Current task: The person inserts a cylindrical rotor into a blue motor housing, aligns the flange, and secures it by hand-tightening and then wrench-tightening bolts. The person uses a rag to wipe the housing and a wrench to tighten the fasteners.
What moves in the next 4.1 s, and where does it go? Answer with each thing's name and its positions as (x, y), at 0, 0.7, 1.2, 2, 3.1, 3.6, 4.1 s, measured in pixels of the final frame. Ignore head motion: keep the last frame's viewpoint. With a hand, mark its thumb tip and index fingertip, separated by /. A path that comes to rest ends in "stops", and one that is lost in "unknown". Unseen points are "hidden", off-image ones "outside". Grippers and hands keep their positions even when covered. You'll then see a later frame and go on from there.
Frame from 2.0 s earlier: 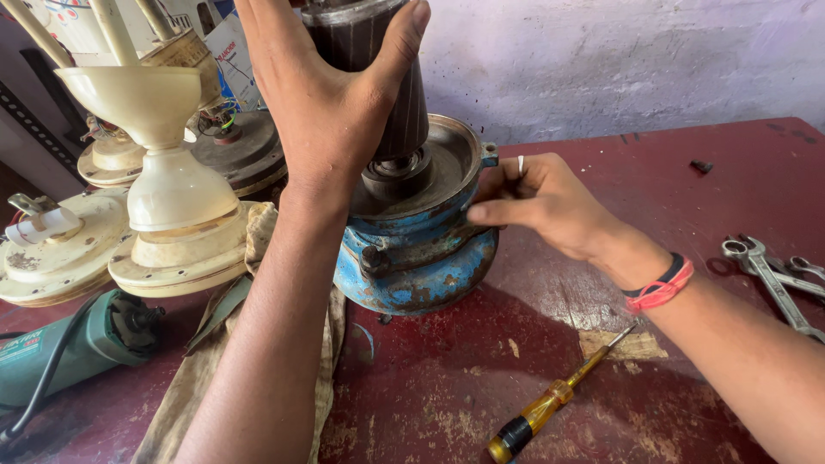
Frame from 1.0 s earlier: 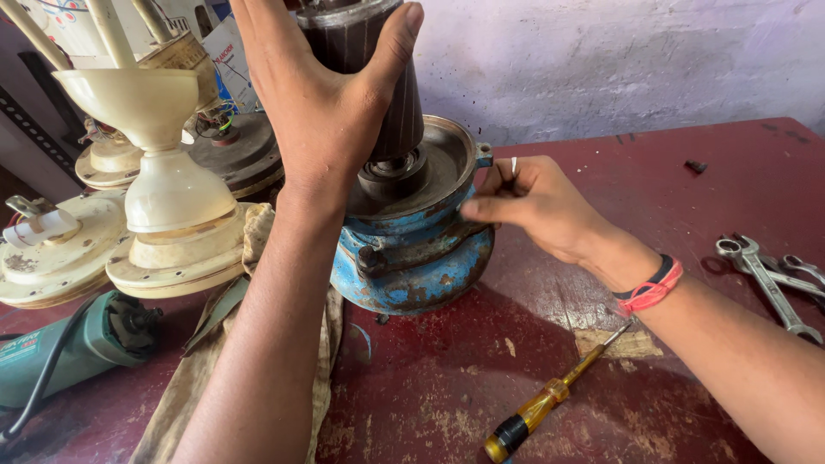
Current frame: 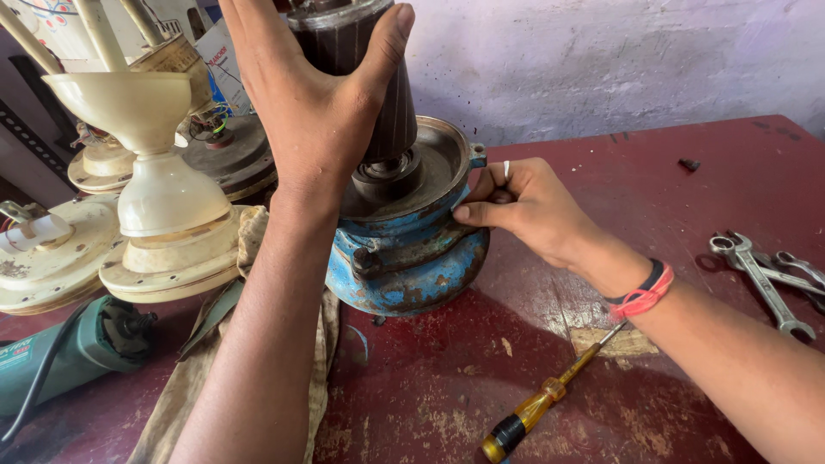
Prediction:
cylindrical metal rotor with shaft: (361, 72) (359, 74) (358, 74) (357, 76) (390, 84) (379, 77) (376, 81)
dark hex bolt: (688, 165) (688, 165) (688, 165) (688, 165) (688, 165) (688, 165) (671, 159)
left hand: (400, 21)/outside (397, 19)/outside (396, 19)/outside (396, 18)/outside (423, 75)/outside (399, 49)/outside (402, 42)/outside
right hand: (462, 213)/(466, 207) (469, 210)/(464, 203) (462, 210)/(460, 203) (462, 213)/(466, 213) (486, 237)/(488, 236) (499, 211)/(509, 215) (668, 170)/(669, 155)

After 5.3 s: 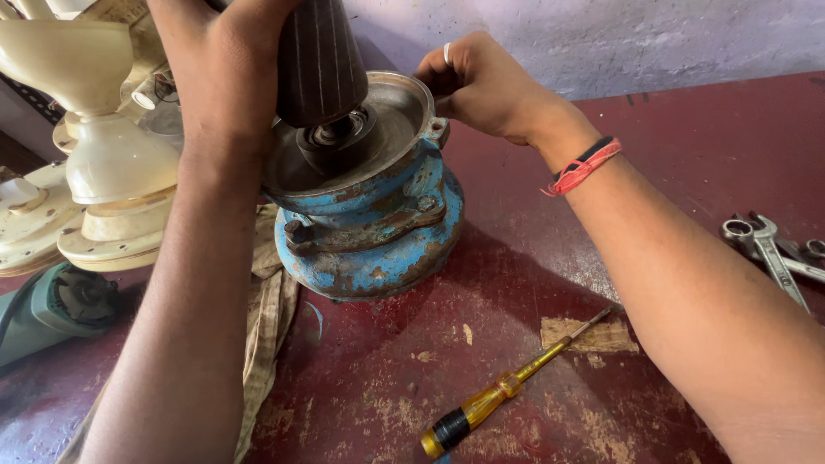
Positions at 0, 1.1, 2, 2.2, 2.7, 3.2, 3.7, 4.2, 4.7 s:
cylindrical metal rotor with shaft: (313, 52) (283, 31) (278, 29) (278, 28) (278, 26) (283, 26) (287, 20) (280, 15) (278, 19)
blue motor housing: (369, 217) (341, 220) (339, 223) (338, 222) (339, 221) (343, 221) (347, 221) (336, 221) (336, 223)
right hand: (415, 112)/(407, 100) (405, 125)/(402, 114) (407, 122)/(396, 104) (414, 118)/(396, 110) (409, 121)/(394, 103) (413, 116)/(396, 101) (420, 116)/(396, 104) (412, 114)/(401, 105) (419, 115)/(408, 112)

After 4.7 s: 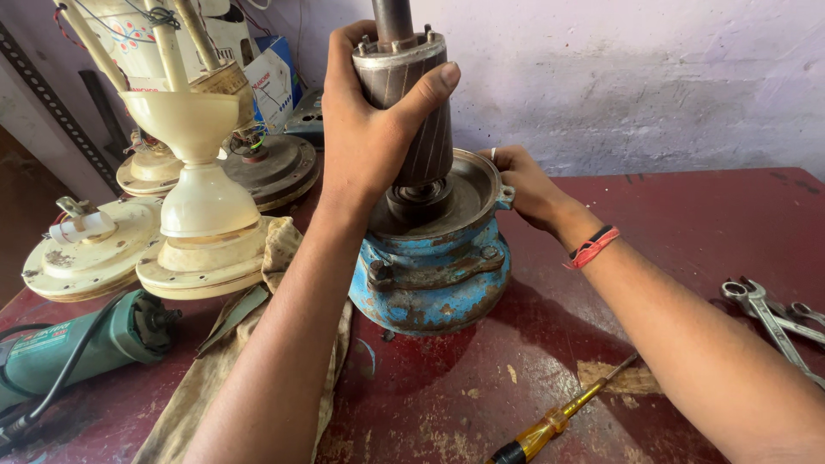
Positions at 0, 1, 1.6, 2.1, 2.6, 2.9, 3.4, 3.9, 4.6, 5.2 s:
cylindrical metal rotor with shaft: (410, 113) (411, 112) (409, 113) (411, 112) (410, 113) (411, 112) (413, 119) (413, 108) (406, 24) (438, 10)
blue motor housing: (429, 260) (431, 262) (431, 261) (432, 260) (432, 259) (432, 259) (434, 263) (442, 237) (461, 115) (489, 127)
silver open-ended wrench: (776, 331) (776, 331) (776, 331) (776, 331) (776, 331) (776, 331) (776, 331) (776, 331) (776, 331) outside
left hand: (449, 72)/(388, 32) (452, 74)/(388, 32) (449, 73)/(388, 34) (451, 72)/(392, 33) (449, 74)/(391, 33) (451, 71)/(393, 26) (453, 76)/(391, 35) (451, 70)/(390, 31) (460, 39)/outside (505, 18)/outside
right hand: (469, 181)/(458, 178) (464, 179)/(458, 178) (468, 181)/(458, 174) (470, 178)/(456, 176) (467, 176)/(457, 179) (465, 174)/(457, 178) (468, 179)/(460, 184) (464, 185)/(465, 194) (693, 217)/(705, 201) outside/(815, 281)

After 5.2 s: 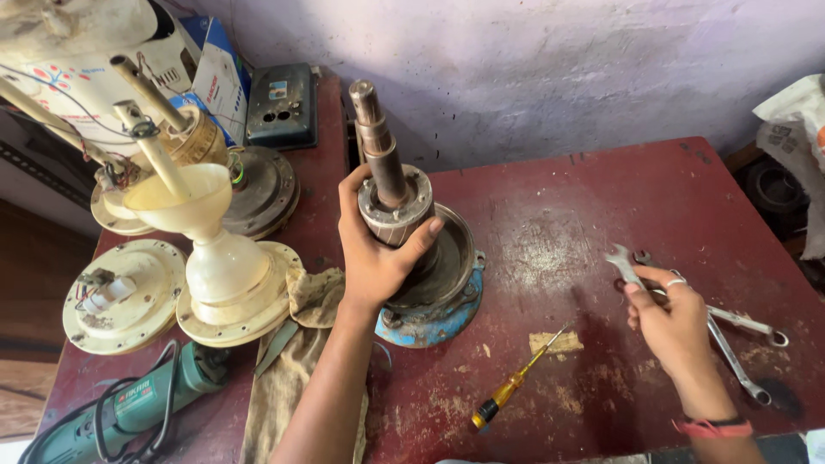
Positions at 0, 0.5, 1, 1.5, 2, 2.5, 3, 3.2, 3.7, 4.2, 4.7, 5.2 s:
blue motor housing: (434, 303) (430, 302) (427, 294) (424, 294) (420, 295) (414, 290) (418, 297) (416, 297) (417, 297) (419, 291) (423, 296) (421, 300)
silver open-ended wrench: (634, 280) (514, 305) (505, 302) (477, 337) (510, 300) (502, 307) (483, 335) (511, 319) (501, 277) (501, 296) (489, 326) (502, 277)
right hand: (627, 291)/(628, 276) (522, 309)/(510, 299) (510, 304)/(502, 302) (473, 332)/(459, 344) (511, 298)/(508, 305) (499, 305)/(502, 324) (479, 332)/(468, 344) (510, 315)/(502, 319) (499, 280)/(500, 282) (498, 302)/(510, 315) (489, 327)/(486, 331) (501, 279)/(501, 280)

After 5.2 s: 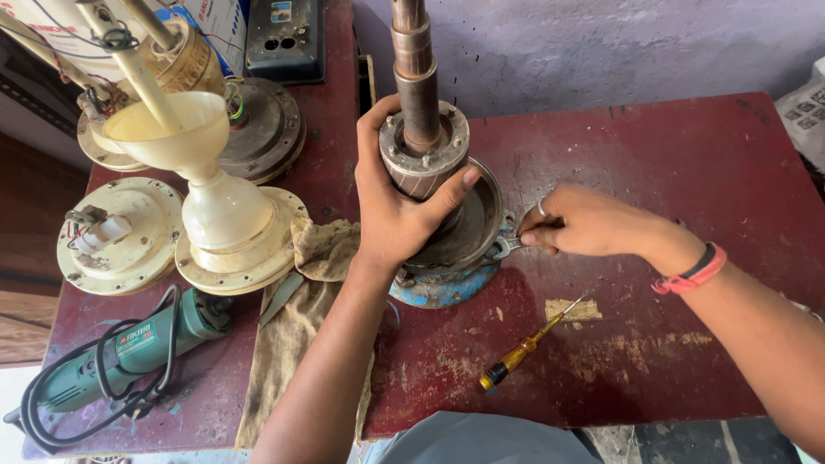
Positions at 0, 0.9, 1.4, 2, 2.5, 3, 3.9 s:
cylindrical metal rotor with shaft: (424, 157) (424, 156) (421, 156) (419, 152) (421, 139) (421, 155) (443, 148)
blue motor housing: (445, 262) (445, 262) (441, 260) (436, 246) (432, 251) (427, 249) (439, 245)
silver open-ended wrench: (526, 238) (518, 282) (515, 234) (506, 279) (477, 297) (517, 220) (537, 287)
worn metal hex bolt: (496, 249) (497, 254) (494, 248) (489, 253) (473, 260) (473, 260) hidden
left hand: (475, 172)/(409, 109) (473, 169)/(405, 106) (472, 169)/(405, 106) (471, 173)/(402, 108) (467, 167)/(402, 87) (355, 177)/(386, 153) (377, 268)/(377, 266)
right hand: (525, 241)/(524, 241) (517, 276)/(504, 288) (516, 236)/(533, 240) (506, 277)/(504, 302) (482, 285)/(470, 303) (508, 221)/(505, 228) (534, 280)/(514, 274)

